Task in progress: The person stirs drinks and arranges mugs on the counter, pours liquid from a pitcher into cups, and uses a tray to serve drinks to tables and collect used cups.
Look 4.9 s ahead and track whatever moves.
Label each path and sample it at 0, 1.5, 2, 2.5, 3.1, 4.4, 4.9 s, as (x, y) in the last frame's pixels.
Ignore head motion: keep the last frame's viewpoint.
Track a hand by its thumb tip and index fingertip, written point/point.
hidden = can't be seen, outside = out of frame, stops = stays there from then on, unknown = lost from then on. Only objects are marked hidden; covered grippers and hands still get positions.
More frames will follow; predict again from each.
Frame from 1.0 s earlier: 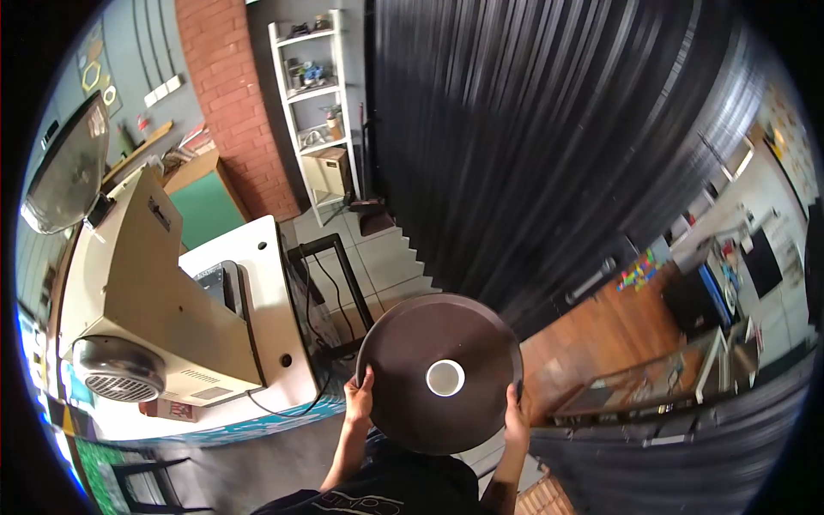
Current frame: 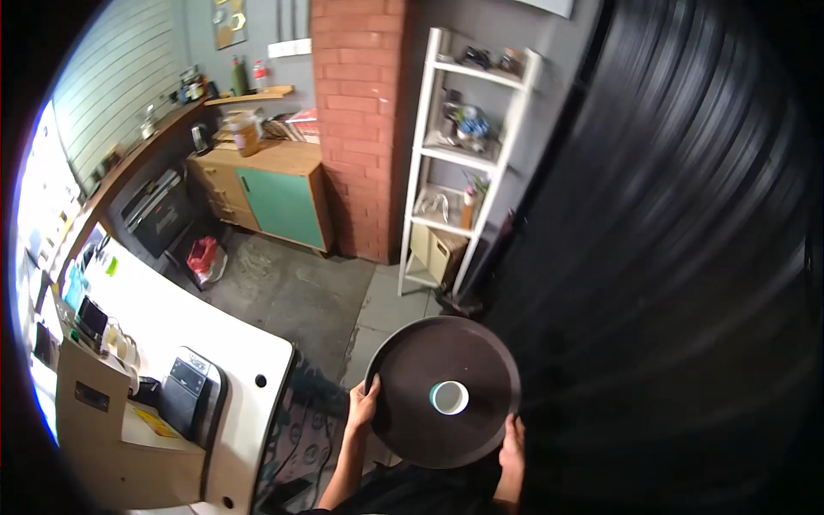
round dark brown tray: (443, 391) (283, 186) (272, 164) (277, 163) (283, 164) (280, 157) (280, 157)
teal cup with white inside: (448, 398) (285, 185) (272, 165) (279, 163) (285, 167) (279, 150) (204, 172)
left hand: (375, 374)/(380, 387) (249, 190)/(255, 196) (242, 171)/(247, 175) (248, 160)/(254, 166) (256, 167)/(251, 173) (265, 169)/(257, 179) (195, 191)/(204, 194)
right hand: (513, 413)/(510, 406) (318, 172)/(318, 178) (303, 152)/(303, 157) (305, 160)/(306, 165) (307, 163)/(308, 162) (272, 153)/(277, 147) (200, 175)/(201, 170)

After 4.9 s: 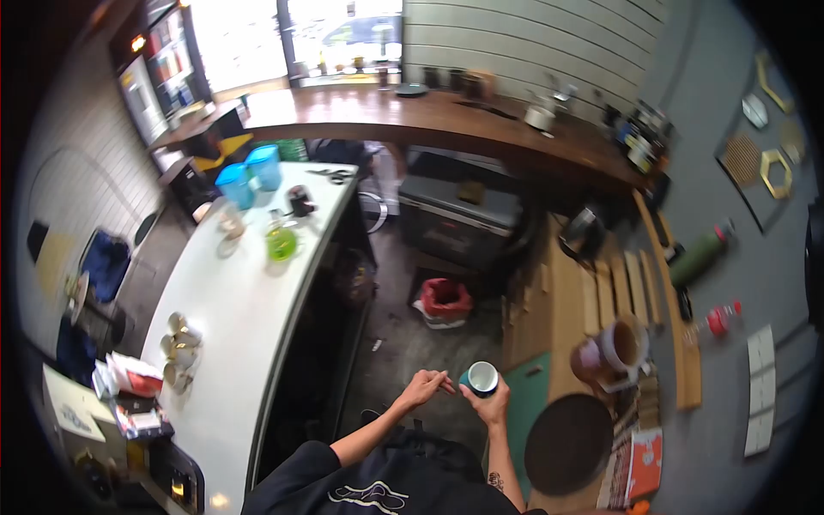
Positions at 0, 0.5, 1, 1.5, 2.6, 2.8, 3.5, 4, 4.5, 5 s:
teal cup with white inside: (480, 380) (270, 322) (230, 311) (213, 321) (170, 405) (169, 402) (169, 400) (169, 400) (169, 400) hidden
white mug with gold handle: (183, 328) (183, 328) (183, 328) (183, 328) (183, 328) (182, 327) (213, 305) (217, 295) (232, 270) (238, 259)
left hand: (442, 372)/(446, 388) (235, 372)/(246, 382) (224, 322)/(215, 319) (216, 318)/(197, 326) (172, 396)/(159, 407) (172, 393)/(158, 402) (207, 326)/(189, 321) (232, 293)/(211, 288) (249, 270)/(227, 264) (254, 259)/(233, 255)
right hand: (463, 385)/(480, 373) (256, 338)/(260, 319) (225, 321)/(222, 305) (218, 325)/(204, 312) (203, 335)/(204, 335) (193, 338)/(195, 336) (233, 308)/(233, 304) (269, 228)/(266, 241) (294, 217)/(297, 224) (279, 221)/(286, 221)

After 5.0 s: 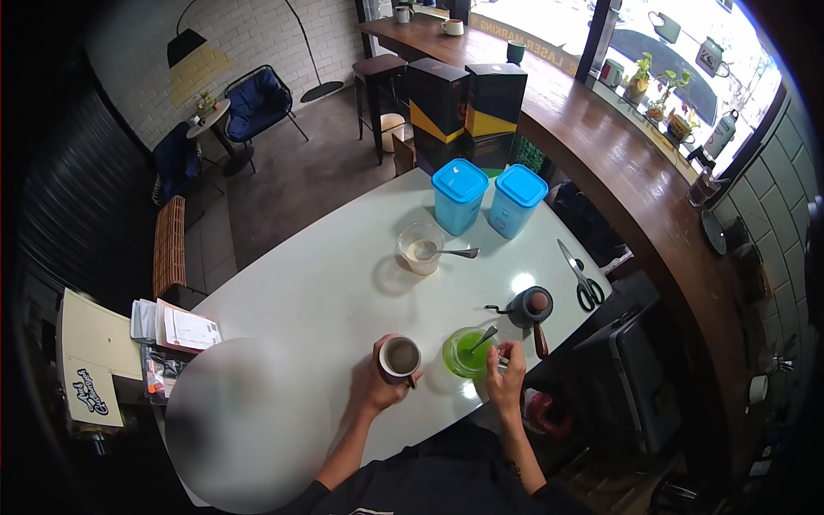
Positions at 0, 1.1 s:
left hand: (422, 372)/(395, 338) (392, 295)/(373, 255)

